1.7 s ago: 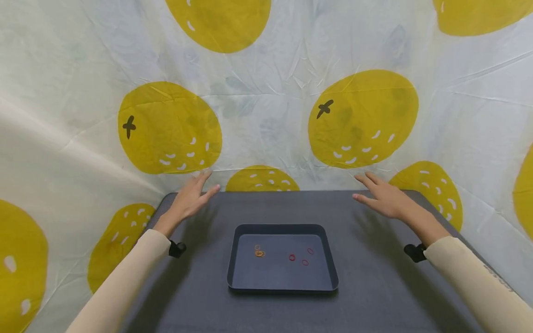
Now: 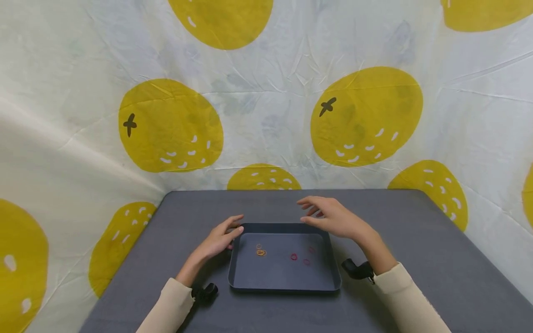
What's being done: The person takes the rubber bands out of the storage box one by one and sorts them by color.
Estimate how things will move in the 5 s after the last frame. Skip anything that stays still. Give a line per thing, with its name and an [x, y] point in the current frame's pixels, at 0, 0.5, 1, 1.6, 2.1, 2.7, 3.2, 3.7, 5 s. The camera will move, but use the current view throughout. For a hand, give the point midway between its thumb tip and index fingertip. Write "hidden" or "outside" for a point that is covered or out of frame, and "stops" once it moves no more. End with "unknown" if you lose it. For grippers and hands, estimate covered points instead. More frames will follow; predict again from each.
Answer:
orange rubber band: [262, 253] [262, 253] [262, 253] [262, 253] [262, 253] [263, 252] [264, 250] [264, 247] [289, 238]
right hand: [305, 214] [286, 218] [266, 219] [264, 237] [268, 250] [269, 252] [270, 250] [269, 246] [295, 241]

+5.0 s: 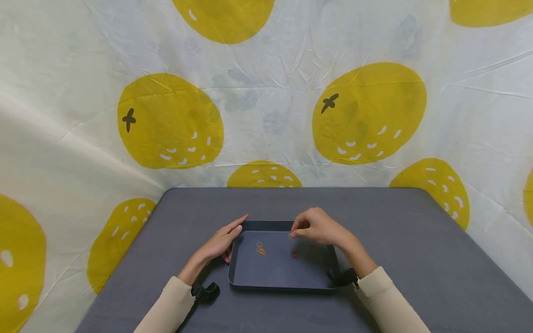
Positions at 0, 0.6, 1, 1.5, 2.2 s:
orange rubber band: [291, 236] [315, 228] [325, 225] [338, 221] [347, 225]
right hand: [297, 239] [322, 230] [332, 227] [345, 222] [353, 226]

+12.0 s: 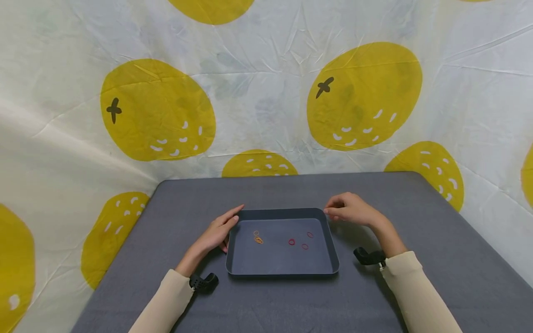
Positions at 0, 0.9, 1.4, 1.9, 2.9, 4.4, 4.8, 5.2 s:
right hand: [331, 215] [288, 216] [261, 219] [256, 229] [260, 235] [255, 228] [256, 226] [262, 225]

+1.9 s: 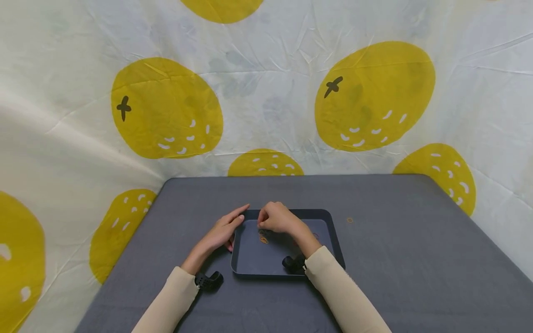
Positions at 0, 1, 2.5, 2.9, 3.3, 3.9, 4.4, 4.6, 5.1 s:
orange rubber band: [261, 232] [262, 233] [257, 226] [257, 223] [264, 222] [287, 217] [312, 213] [320, 213] [332, 210]
right hand: [263, 228] [266, 234] [261, 227] [262, 225] [269, 224] [294, 220] [320, 216] [328, 215] [341, 211]

